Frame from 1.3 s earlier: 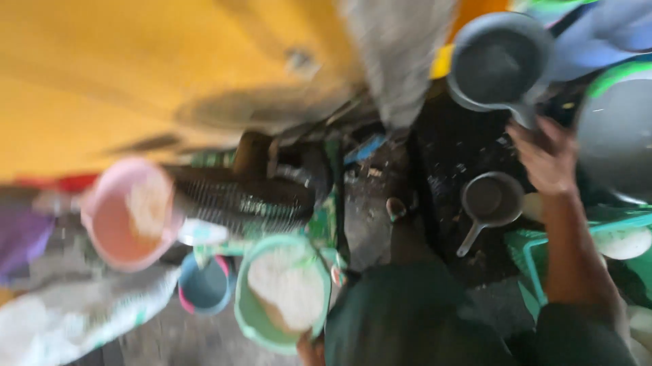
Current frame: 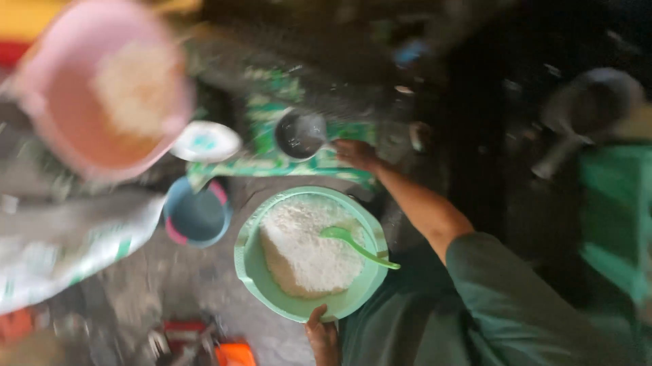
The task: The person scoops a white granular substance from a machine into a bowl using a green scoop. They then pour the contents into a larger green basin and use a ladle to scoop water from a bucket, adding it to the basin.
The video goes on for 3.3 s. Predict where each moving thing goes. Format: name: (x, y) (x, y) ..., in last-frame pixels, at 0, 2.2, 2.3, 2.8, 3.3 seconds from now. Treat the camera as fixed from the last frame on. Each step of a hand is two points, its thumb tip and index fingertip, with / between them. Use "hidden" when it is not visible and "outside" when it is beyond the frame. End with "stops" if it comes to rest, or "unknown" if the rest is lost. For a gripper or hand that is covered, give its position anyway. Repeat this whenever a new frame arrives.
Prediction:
green basin of white granules with scoop: (311, 254) hidden (404, 175) (350, 218) (309, 231)
gray plastic water dipper: (593, 106) outside outside outside (408, 153)
right hand: (338, 155)/(335, 140) outside outside outside (472, 235)/(479, 239)

